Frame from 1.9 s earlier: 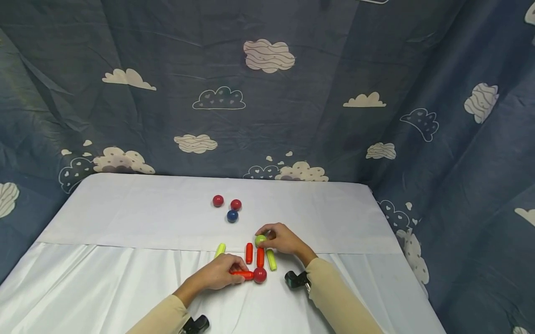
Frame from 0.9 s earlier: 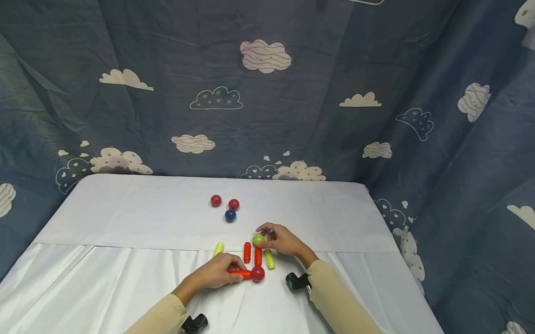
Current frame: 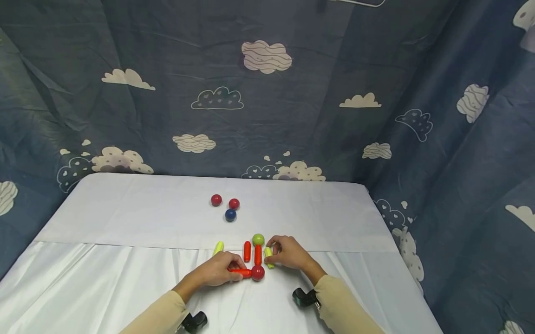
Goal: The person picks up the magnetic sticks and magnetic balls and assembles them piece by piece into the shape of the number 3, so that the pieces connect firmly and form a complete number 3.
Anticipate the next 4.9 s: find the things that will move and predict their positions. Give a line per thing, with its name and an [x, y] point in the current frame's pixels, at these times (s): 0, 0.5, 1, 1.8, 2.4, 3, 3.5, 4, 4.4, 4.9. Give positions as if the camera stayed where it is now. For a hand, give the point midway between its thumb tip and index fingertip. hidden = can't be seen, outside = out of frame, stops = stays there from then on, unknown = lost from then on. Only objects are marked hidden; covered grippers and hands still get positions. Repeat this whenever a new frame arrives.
yellow magnetic stick: [269, 257] [272, 254] [273, 242] [264, 225] [257, 224] stops
right hand: [273, 253] [277, 251] [278, 238] [271, 219] [264, 218] [263, 218] [259, 207] [249, 199] [245, 201] [242, 205]

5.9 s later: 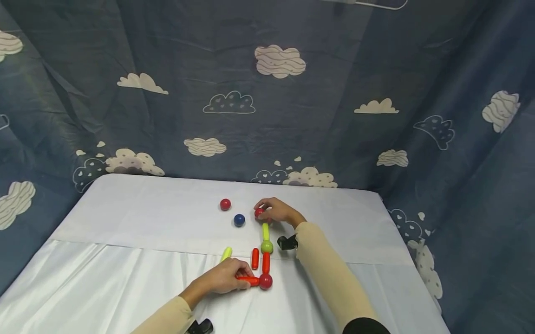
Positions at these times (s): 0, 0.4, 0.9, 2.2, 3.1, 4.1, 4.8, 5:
red magnetic stick: [255, 259] [255, 259] [255, 259] [255, 259] [254, 259] [249, 239] [255, 210] [255, 209]
right hand: [264, 213] [268, 215] [269, 217] [270, 222] [262, 253] [259, 238] [264, 212] [264, 211]

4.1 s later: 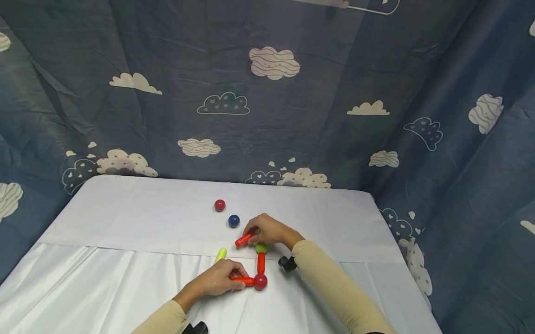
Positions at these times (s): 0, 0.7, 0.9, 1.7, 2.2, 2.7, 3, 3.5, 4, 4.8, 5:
red magnetic stick: [244, 239] [250, 211] [250, 209] [246, 214] stops
right hand: [254, 239] [259, 212] [258, 211] [255, 216] [256, 218] [258, 217] [261, 214] [271, 216] [273, 225] [270, 230] [270, 230]

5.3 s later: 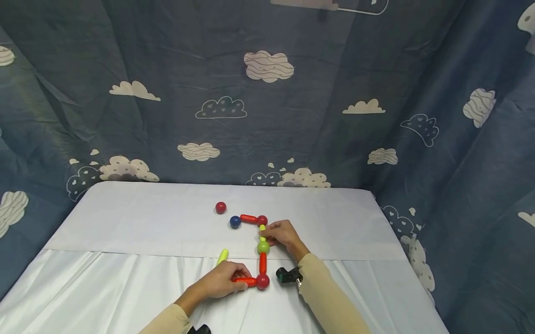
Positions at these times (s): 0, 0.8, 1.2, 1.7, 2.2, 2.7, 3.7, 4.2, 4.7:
left hand: [258, 281] [248, 247] [243, 222] [245, 223] [240, 219] [243, 215] [244, 222] [244, 223] [240, 231]

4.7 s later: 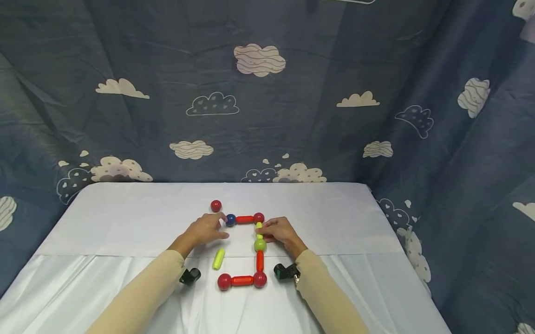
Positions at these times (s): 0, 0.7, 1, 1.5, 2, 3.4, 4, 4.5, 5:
yellow magnetic stick: [219, 259] [219, 258] [218, 258] [220, 253] [230, 246] [246, 246] stops
left hand: [235, 229] [233, 253] [230, 254] [229, 253] [241, 246] [255, 244] [252, 239] [233, 217] [224, 204]

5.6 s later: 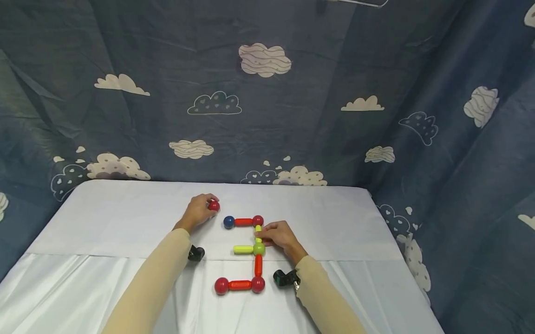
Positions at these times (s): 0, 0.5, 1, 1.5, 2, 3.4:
red magnetic ball: [214, 207] [212, 209] [211, 215] [212, 223] [216, 233] [227, 249]
left hand: [225, 207] [223, 207] [222, 214] [222, 223] [227, 232] [238, 247]

